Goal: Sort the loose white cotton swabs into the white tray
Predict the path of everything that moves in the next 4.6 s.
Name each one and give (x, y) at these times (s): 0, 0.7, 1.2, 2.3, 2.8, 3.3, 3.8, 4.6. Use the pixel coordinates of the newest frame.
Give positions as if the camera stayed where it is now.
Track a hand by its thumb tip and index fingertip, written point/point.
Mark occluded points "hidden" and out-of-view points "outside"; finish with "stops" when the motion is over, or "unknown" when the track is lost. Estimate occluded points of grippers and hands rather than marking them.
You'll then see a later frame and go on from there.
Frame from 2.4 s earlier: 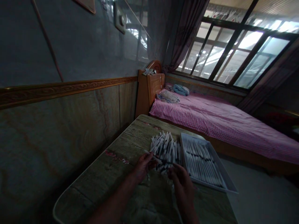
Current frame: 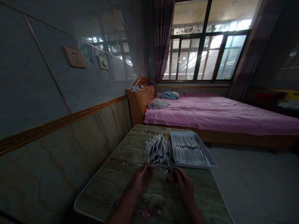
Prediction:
white pen-like stick: (149, 166) (152, 168) (156, 170) (156, 172) stops
left hand: (148, 165)/(147, 164) (151, 168)/(150, 166) (155, 169)/(153, 168) (156, 171)/(154, 170) (157, 172)/(155, 171) stops
right hand: (175, 171)/(173, 169) (169, 177)/(167, 177) (169, 173)/(166, 169) (168, 175)/(166, 175) (168, 175)/(166, 180) (169, 173)/(167, 180) (169, 176)/(164, 179) unknown

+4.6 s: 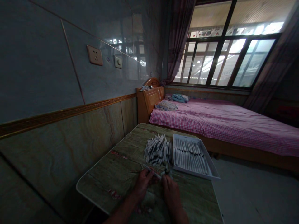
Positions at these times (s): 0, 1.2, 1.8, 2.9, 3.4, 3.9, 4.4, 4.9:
white pen-like stick: (153, 172) (153, 173) (164, 173) (155, 167) (155, 168) (155, 168) (156, 169) (158, 171)
left hand: (154, 171)/(153, 172) (155, 171)/(154, 172) (162, 173)/(161, 172) (148, 158)/(147, 161) (150, 160)/(148, 162) (149, 160)/(148, 162) (151, 161)/(149, 162) (153, 162)/(151, 163)

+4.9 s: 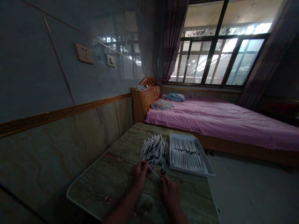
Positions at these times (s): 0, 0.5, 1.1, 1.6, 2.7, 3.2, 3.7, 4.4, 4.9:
white pen-like stick: (154, 172) (156, 169) (205, 159) (203, 161) hidden hidden hidden hidden hidden
pile of white sticks: (154, 150) (154, 150) (154, 150) (154, 150) (153, 146) (153, 147) (151, 148) (148, 151) (148, 154)
left hand: (149, 162)/(146, 164) (146, 162)/(146, 161) (152, 164)/(151, 163) (153, 164)/(151, 164) (167, 152)/(172, 150) (168, 154)/(171, 153) (164, 164)/(166, 160) (151, 187)/(156, 174) (150, 184)/(153, 182)
right hand: (162, 176)/(158, 179) (161, 178)/(159, 182) (208, 163)/(207, 165) (206, 162)/(206, 164) unknown

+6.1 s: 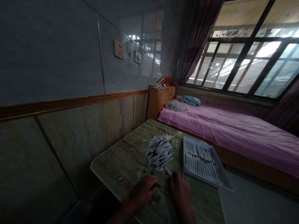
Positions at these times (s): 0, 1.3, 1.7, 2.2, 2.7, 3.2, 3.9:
left hand: (156, 187)/(161, 189) (157, 191)/(162, 192) (158, 188)/(162, 186) (157, 191)/(162, 189) (156, 190)/(161, 189) (156, 190)/(161, 190) (155, 180)/(159, 175)
right hand: (174, 178)/(174, 178) (175, 176)/(174, 173) (176, 174)/(174, 168) (165, 176)/(161, 167) (164, 172)/(161, 166) (172, 174)/(169, 166) (173, 175)/(170, 171)

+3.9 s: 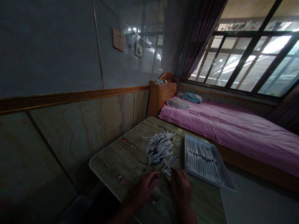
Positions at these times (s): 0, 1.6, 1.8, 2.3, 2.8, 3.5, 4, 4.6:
left hand: (155, 180)/(160, 174) (146, 166)/(147, 167) (146, 164)/(145, 167) (144, 163)/(143, 165) (142, 162)/(142, 165) (146, 164)/(146, 166) (144, 162)/(143, 164) (147, 165)/(147, 165)

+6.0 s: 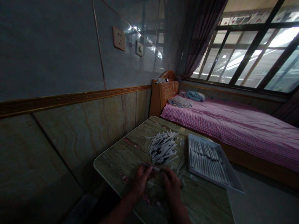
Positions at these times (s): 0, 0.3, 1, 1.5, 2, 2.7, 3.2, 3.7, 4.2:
right hand: (163, 173)/(160, 172) (162, 172)/(159, 173) (163, 173)/(162, 177) (163, 174)/(160, 179) stops

